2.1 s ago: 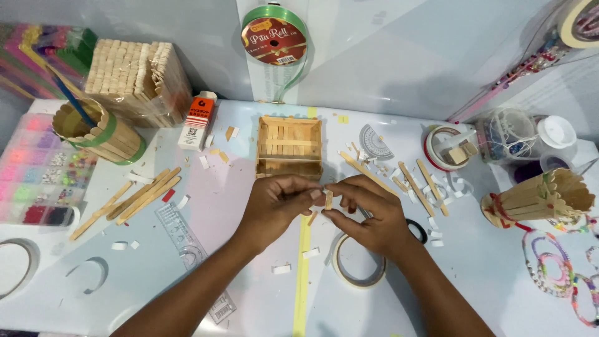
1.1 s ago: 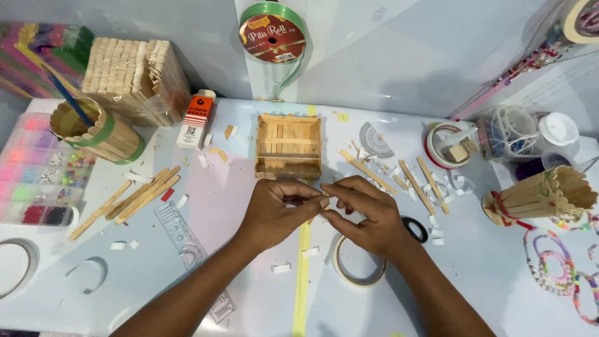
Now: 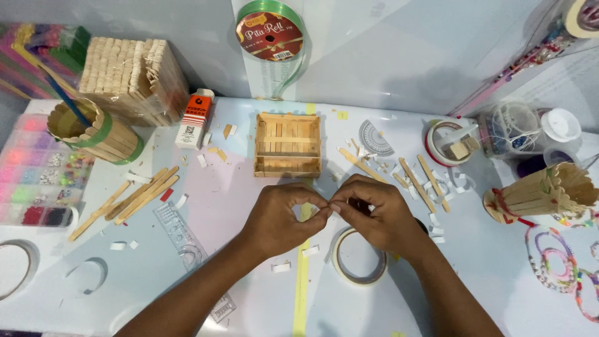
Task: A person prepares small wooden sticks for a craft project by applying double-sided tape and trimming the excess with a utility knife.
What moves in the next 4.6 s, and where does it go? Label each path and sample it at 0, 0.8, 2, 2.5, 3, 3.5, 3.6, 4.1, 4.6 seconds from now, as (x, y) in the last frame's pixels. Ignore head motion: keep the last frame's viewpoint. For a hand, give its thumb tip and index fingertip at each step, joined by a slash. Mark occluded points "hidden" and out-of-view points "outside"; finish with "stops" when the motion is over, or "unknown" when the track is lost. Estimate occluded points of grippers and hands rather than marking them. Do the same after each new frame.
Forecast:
white double-sided tape roll: (359, 256) (362, 256) (326, 215) (328, 206) (319, 223) stops
short wooden stick piece: (329, 206) (355, 187) (350, 244) (357, 234) (371, 214) (332, 225) (332, 225) (320, 201) (330, 204)
left hand: (326, 213)/(329, 209) (331, 288)/(349, 273) (321, 220)/(317, 220) (318, 206)/(318, 210) (326, 208)/(341, 225) (325, 216)/(331, 229) (326, 214)/(325, 227) (301, 196)/(302, 211) (318, 206)/(316, 217)
right hand: (334, 205)/(331, 208) (363, 180)/(362, 189) (349, 237)/(347, 239) (359, 222)/(357, 226) (376, 210)/(368, 208) (345, 229)/(336, 223) (340, 230)/(335, 225) (348, 201)/(340, 196) (340, 204)/(338, 208)

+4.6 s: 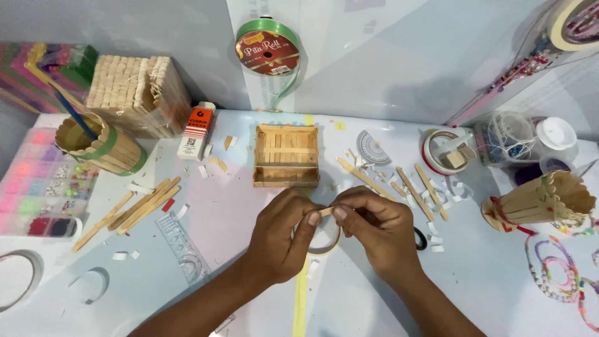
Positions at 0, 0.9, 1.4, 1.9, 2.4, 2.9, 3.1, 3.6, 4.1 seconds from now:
left hand: (313, 214)/(313, 225) (328, 219)/(331, 215) (327, 218)/(329, 215) (328, 218)/(329, 215) (326, 220)/(332, 214) (329, 225)/(331, 217) (330, 226)/(332, 219) (329, 224)/(338, 222) (328, 225)/(329, 229)

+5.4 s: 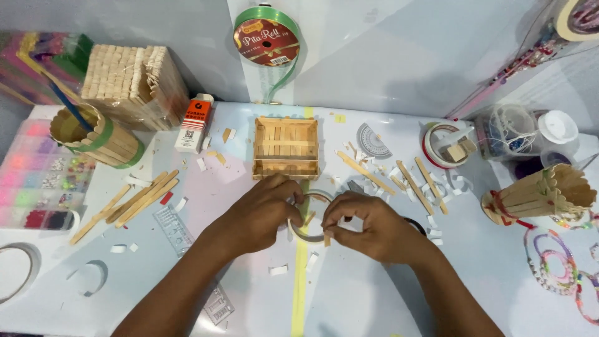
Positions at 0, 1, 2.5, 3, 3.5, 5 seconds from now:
white double-sided tape roll: (313, 216) (318, 188) (317, 201) (306, 214) (315, 227) (321, 233)
short wooden stick piece: (328, 238) (330, 212) (323, 223) (346, 215) (344, 196) (336, 192)
left hand: (280, 220)/(299, 227) (298, 186)/(302, 181) (300, 180)/(305, 169) (303, 187)/(314, 169) (316, 199)/(326, 185) (320, 204)/(331, 191)
right hand: (327, 230)/(326, 235) (335, 203)/(329, 207) (330, 213)/(324, 214) (355, 206)/(351, 211) (353, 193)/(348, 193) (349, 186)/(343, 187)

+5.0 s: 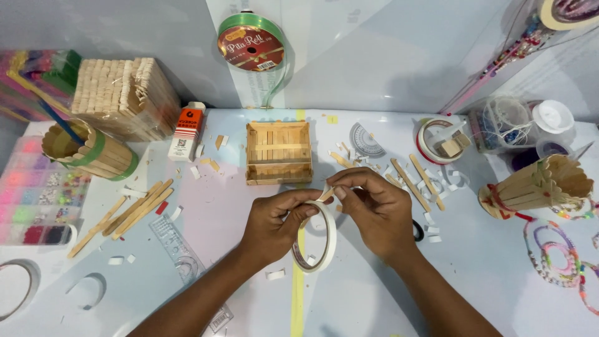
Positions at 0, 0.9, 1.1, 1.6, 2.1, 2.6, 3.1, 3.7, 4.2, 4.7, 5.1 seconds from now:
white double-sided tape roll: (314, 236) (313, 237) (314, 237) (313, 237) (310, 236) (314, 239) (314, 237) (312, 224) (338, 197) (342, 193) (340, 190)
short wooden stick piece: (327, 195) (325, 195) (326, 195) (326, 196) (325, 195) (326, 198) (327, 194) (313, 184) (305, 188) (297, 192) (303, 196)
left hand: (312, 207)/(322, 194) (316, 207)/(326, 191) (316, 208)/(325, 192) (315, 207)/(326, 191) (310, 209)/(318, 191) (314, 208)/(323, 192) (315, 209)/(315, 179) (300, 197)/(296, 164) (306, 200)/(299, 178) (298, 190)/(304, 195) (304, 192)/(312, 198)
right hand: (338, 188)/(333, 189) (339, 187)/(333, 187) (336, 188)/(332, 188) (334, 189)/(331, 184) (342, 199)/(329, 185) (331, 197)/(328, 194) (326, 200)/(326, 193) (326, 219)/(330, 216) (325, 217)/(324, 198) (334, 212)/(326, 193) (357, 194)/(335, 188)

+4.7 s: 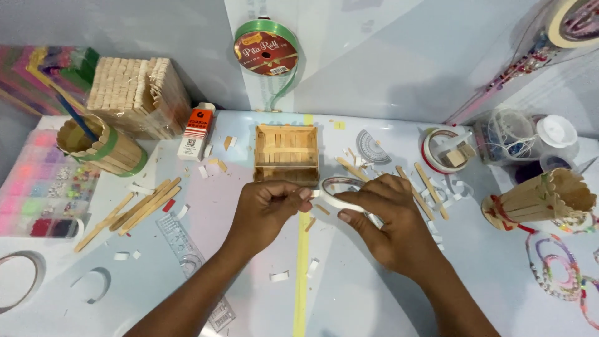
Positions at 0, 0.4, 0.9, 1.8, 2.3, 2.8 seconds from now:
white double-sided tape roll: (350, 198) (348, 194) (341, 186) stops
black-handled scissors: (422, 238) (422, 238) (422, 238) (397, 232) (424, 244) (354, 258)
right hand: (342, 216)/(335, 197) (366, 199)/(343, 192) (378, 191)/(372, 176) (410, 257)/(406, 233) (422, 275)/(420, 248) (349, 275)/(348, 264)

